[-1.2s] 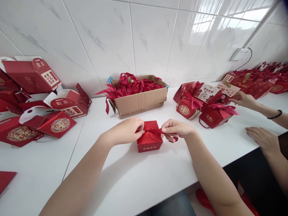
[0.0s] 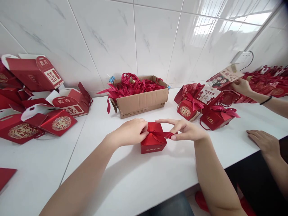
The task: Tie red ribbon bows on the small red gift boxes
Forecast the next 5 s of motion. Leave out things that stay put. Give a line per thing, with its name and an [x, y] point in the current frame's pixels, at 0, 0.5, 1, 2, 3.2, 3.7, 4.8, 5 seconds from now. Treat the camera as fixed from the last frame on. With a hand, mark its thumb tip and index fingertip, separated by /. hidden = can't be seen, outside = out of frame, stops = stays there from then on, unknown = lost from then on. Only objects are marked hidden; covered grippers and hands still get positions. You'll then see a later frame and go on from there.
red satin ribbon: [158, 134] [158, 128] [155, 125] [155, 125] [156, 130] [155, 128] [151, 128] [153, 133]
left hand: [147, 133]/[142, 136] [147, 132]/[143, 135] [148, 131]/[144, 134] [157, 120]/[157, 124] [155, 119]/[155, 122] [153, 119]/[150, 122] [144, 130]/[140, 134] [148, 128]/[148, 135]
right hand: [171, 139]/[169, 143] [162, 128]/[159, 131] [155, 125]/[154, 122] [155, 127]/[160, 119] [154, 126]/[153, 126] [154, 125]/[153, 126] [153, 126]/[150, 128] [153, 130]/[148, 132]

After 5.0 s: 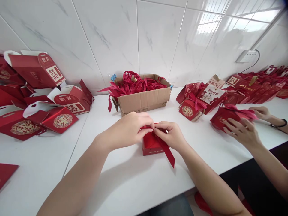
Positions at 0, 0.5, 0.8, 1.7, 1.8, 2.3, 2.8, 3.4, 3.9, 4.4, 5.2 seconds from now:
red satin ribbon: [154, 132] [153, 128] [152, 129] [152, 130] [152, 130] [154, 128] [154, 127] [157, 126] stops
left hand: [149, 128]/[150, 134] [154, 121]/[154, 115] [148, 114]/[142, 114] [152, 130]/[153, 127] [152, 130]/[153, 127] [150, 125]/[153, 127] [155, 130]/[154, 123] [154, 126]/[152, 126] [154, 123]/[155, 128] [153, 123]/[155, 130] [151, 121]/[153, 127]
right hand: [154, 130]/[149, 131] [151, 133]/[150, 138] [152, 131]/[151, 135] [153, 129]/[153, 126] [153, 128]/[153, 127] [154, 128]/[152, 128] [156, 126]/[154, 128] [157, 123]/[156, 128] [158, 121]/[156, 125] stops

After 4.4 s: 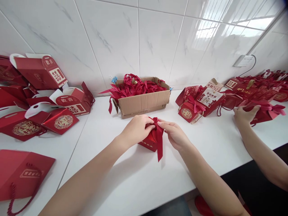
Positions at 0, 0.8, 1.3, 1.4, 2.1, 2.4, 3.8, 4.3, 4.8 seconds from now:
small red gift box: [150, 139] [150, 138] [149, 138] [149, 138] [152, 141] [152, 141] [150, 146] stops
red satin ribbon: [157, 126] [157, 126] [156, 126] [156, 126] [156, 130] [156, 129] [151, 135] [151, 135] [150, 137]
left hand: [153, 124]/[154, 132] [151, 123]/[153, 128] [148, 126]/[150, 130] [148, 126]/[150, 130] [151, 129]/[152, 135] [150, 127]/[150, 133] [144, 130]/[147, 134] [143, 133]/[143, 137] [141, 133]/[141, 137]
right hand: [157, 122]/[155, 128] [157, 123]/[157, 128] [158, 124]/[161, 131] [158, 123]/[162, 129] [157, 124]/[155, 127] [159, 120]/[156, 125] [157, 134]/[153, 134] [159, 130]/[152, 130] [160, 132]/[149, 137]

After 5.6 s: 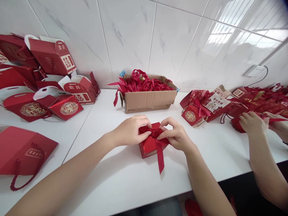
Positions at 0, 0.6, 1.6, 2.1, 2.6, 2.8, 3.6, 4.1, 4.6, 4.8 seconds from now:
left hand: [149, 132]/[150, 133] [144, 130]/[144, 134] [143, 130]/[142, 133] [156, 133]/[155, 136] [154, 135]/[152, 137] [154, 135]/[151, 137] [145, 131]/[147, 132] [145, 132]/[147, 133] [142, 129]/[142, 134] [142, 129]/[143, 133]
right hand: [164, 131]/[158, 141] [166, 130]/[157, 138] [164, 131]/[154, 142] [163, 132]/[155, 144] [169, 129]/[166, 134] [171, 127]/[170, 132] [160, 136]/[158, 130] [153, 136]/[153, 134] [155, 134]/[155, 137] [160, 136]/[158, 128]

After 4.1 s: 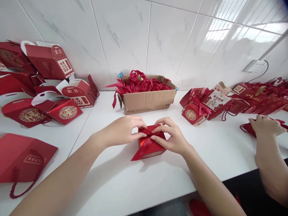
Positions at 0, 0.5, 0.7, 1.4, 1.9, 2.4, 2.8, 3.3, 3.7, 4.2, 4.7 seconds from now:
red satin ribbon: [149, 134] [150, 134] [151, 133] [158, 135] [158, 136] [159, 139] [158, 137] [150, 135] [150, 136] [151, 137] [153, 135]
left hand: [145, 134]/[146, 135] [142, 131]/[142, 135] [141, 131]/[142, 135] [157, 136]/[155, 137] [155, 137]/[153, 140] [155, 138]/[152, 141] [156, 135]/[155, 131] [144, 132]/[145, 133] [143, 131]/[144, 135] [145, 129]/[144, 133] [147, 133]/[149, 131]
right hand: [152, 137]/[153, 135] [155, 135]/[155, 138] [160, 137]/[158, 129] [166, 130]/[165, 133] [169, 131]/[169, 135] [171, 130]/[171, 134] [173, 132]/[170, 131] [155, 139]/[153, 136] [155, 138]/[156, 141] [156, 140]/[158, 144] [163, 130]/[158, 132]

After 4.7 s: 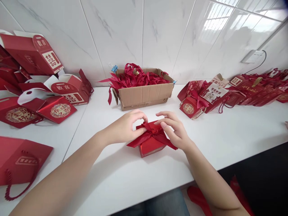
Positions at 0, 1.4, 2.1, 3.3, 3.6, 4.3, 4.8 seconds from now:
left hand: [144, 128]/[147, 127] [146, 127]/[143, 131] [140, 127]/[142, 130] [149, 134]/[147, 138] [147, 137]/[150, 145] [146, 140]/[150, 144] [150, 142]/[152, 145]
right hand: [161, 125]/[155, 127] [154, 134]/[155, 135] [154, 135]/[156, 136] [155, 134]/[154, 135] [155, 133]/[155, 136] [157, 128]/[155, 132] [151, 131]/[150, 129]

